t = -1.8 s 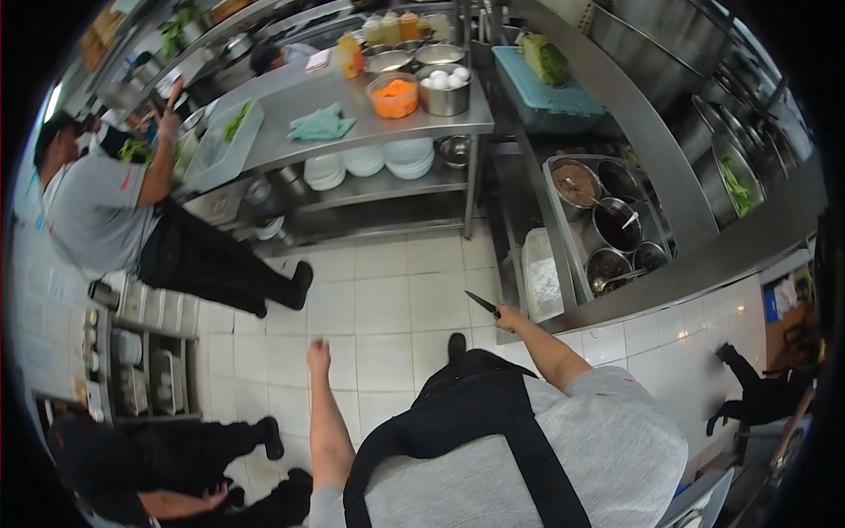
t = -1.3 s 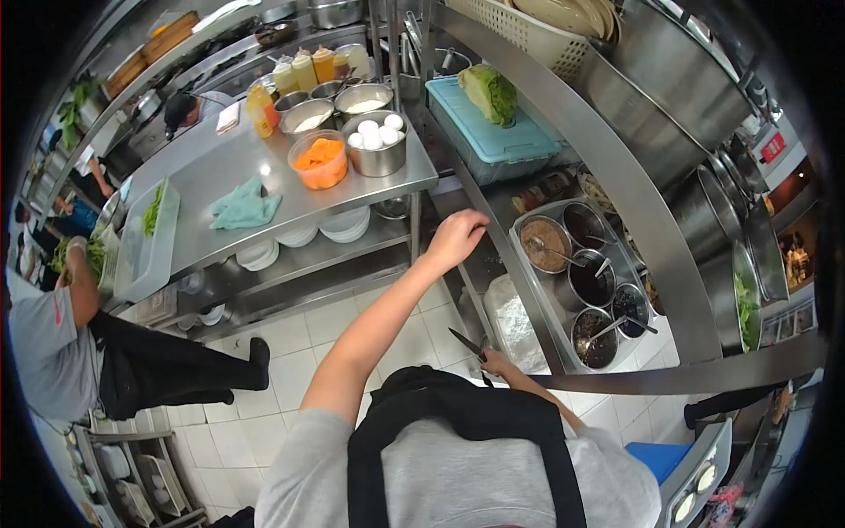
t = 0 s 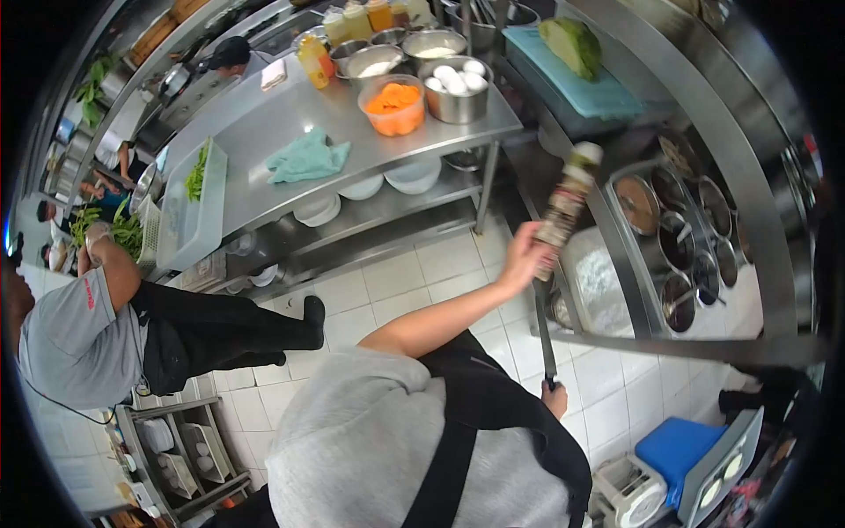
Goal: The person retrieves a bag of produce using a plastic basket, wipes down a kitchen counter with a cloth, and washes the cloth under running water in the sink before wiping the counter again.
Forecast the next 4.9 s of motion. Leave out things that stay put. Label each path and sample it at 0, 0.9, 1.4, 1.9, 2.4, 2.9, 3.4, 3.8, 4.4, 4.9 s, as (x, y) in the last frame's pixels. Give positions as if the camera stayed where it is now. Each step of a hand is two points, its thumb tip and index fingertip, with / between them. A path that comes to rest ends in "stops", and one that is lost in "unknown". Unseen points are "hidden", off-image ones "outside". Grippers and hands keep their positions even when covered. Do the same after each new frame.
black-handled knife: (548, 354) (559, 353) (598, 179) hidden hidden hidden hidden hidden hidden hidden
patterned knife sheath: (565, 209) (555, 267) (630, 161) hidden hidden hidden hidden hidden hidden hidden
left hand: (549, 244)/(546, 223) (558, 314)/(550, 296) (500, 216)/(500, 197) (475, 242)/(475, 241) (561, 322)/(553, 319) (585, 396)/(584, 391) (657, 384)/(654, 378) (722, 378)/(719, 373) (715, 346)/(710, 343) (776, 334)/(775, 332)
right hand: (544, 379)/(552, 384) (556, 366)/(582, 336) (617, 155)/(615, 158) (586, 174)/(595, 157) outside (564, 484)/(564, 484) (600, 514)/(598, 515) (665, 466)/(662, 468) (757, 388)/(755, 386) (754, 399)/(751, 401)

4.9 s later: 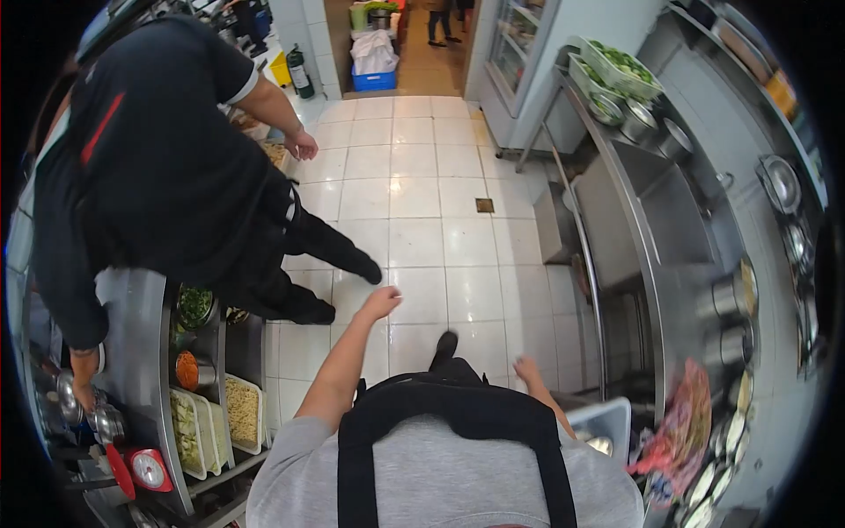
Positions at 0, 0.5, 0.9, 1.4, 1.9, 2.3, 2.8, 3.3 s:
left hand: (398, 298)/(394, 295) (343, 267)/(341, 273) (353, 209)/(351, 215) (357, 77)/(355, 79) (301, 121)/(303, 124) (292, 72)/(291, 75) (252, 89)/(251, 94) (226, 86)/(226, 88)
right hand: (512, 361)/(516, 359) (526, 250)/(529, 249) (462, 118)/(462, 116) (477, 121)/(482, 124) (355, 48)/(356, 48) (316, 47)/(316, 48) (269, 34)/(268, 35) outside

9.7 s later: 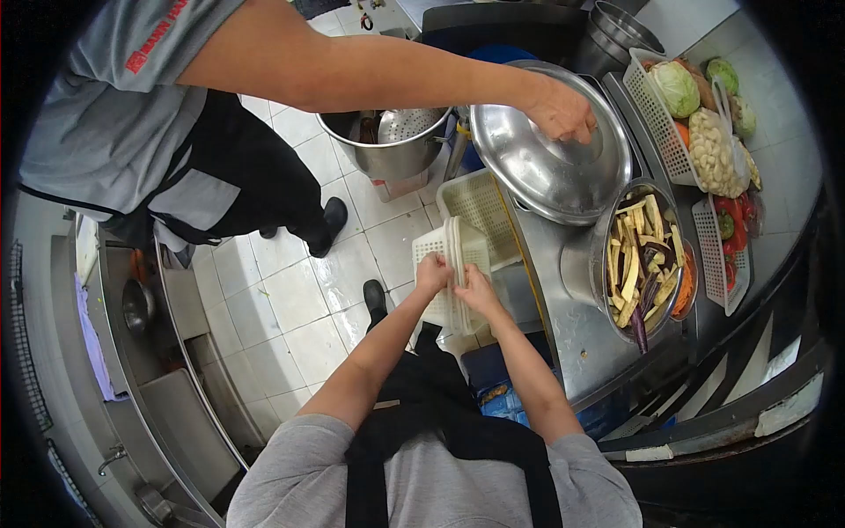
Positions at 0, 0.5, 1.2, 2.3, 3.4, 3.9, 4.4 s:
white perforated plastic basket: (433, 264) (350, 277) (279, 291) (138, 143) (258, 39) (150, 45) (138, 43)
stack of cream plastic baskets: (469, 268) (471, 279) (465, 211) hidden hidden hidden hidden
left hand: (450, 265)/(445, 262) (327, 288)/(320, 287) (259, 344)/(258, 334) (138, 188)/(140, 188) (156, 108)/(157, 111) (150, 105)/(151, 110) (122, 67)/(129, 67)
right hand: (460, 282)/(464, 266) (486, 281)/(491, 269) (429, 248)/(445, 226) (167, 121)/(176, 129) (259, 42)/(264, 40) (164, 34)/(165, 36) (148, 31)/(149, 33)

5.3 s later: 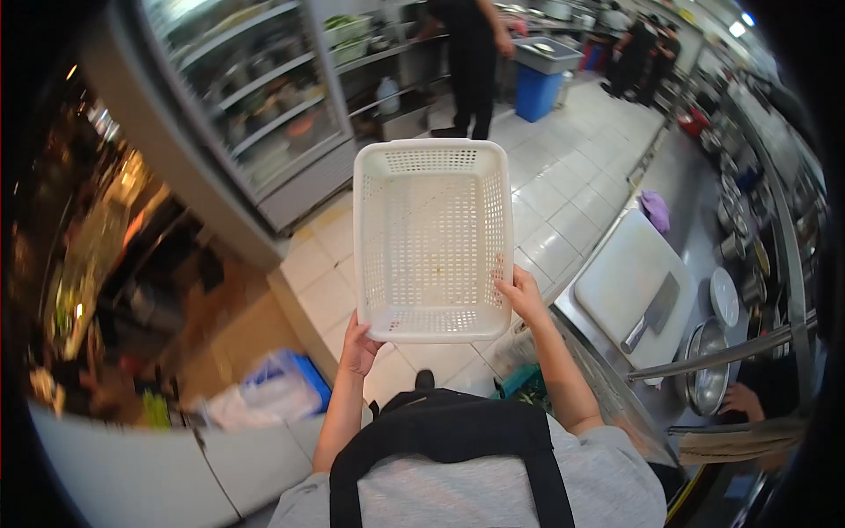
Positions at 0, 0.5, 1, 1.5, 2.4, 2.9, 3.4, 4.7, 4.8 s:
white perforated plastic basket: (433, 240) (545, 141) (506, 115) (572, 103) (548, 103) (597, 81) (592, 78) (589, 62) (588, 62)
left hand: (369, 319)/(370, 299) (506, 158)/(516, 171) (485, 130)/(488, 135) (550, 102)/(549, 107) (543, 98)/(533, 94) (586, 73)/(584, 67) (587, 74)/(579, 67) (597, 63)/(595, 67) (598, 64)/(598, 68)
right hand: (500, 280)/(496, 264) (569, 180)/(570, 179) (551, 132)/(552, 136) (595, 213)/(597, 218) (631, 127)/(633, 130) (638, 129)/(639, 131) (640, 107)/(640, 109) (581, 53)/(579, 54) (577, 52)/(576, 53)

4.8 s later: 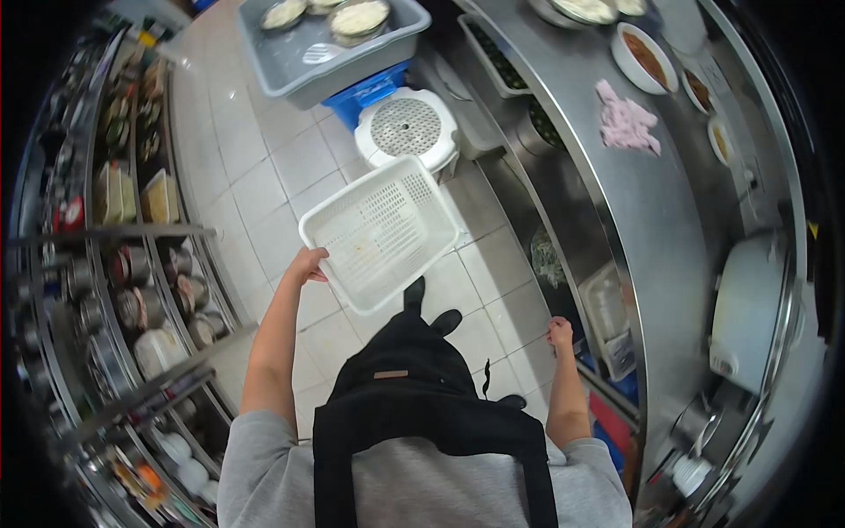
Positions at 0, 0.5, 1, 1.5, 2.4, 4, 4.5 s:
white perforated plastic basket: (380, 234) (372, 250) (354, 267) (364, 299) (352, 290) (358, 294) (402, 279)
clear bag of green produce: (545, 257) (545, 257) (551, 248) (516, 263) (359, 310) (536, 250) (526, 253)
left hand: (327, 249)/(325, 245) (360, 296)/(366, 293) (358, 306)/(363, 303) (362, 345)/(363, 345) (383, 348)/(387, 343) (354, 341)/(352, 340) (393, 331)/(392, 329)
right hand: (551, 319)/(551, 315) (543, 261)/(558, 267) (558, 261)/(554, 263) (539, 271)/(538, 276) (388, 337)/(402, 340) (552, 269)/(551, 270) (537, 274)/(535, 275)

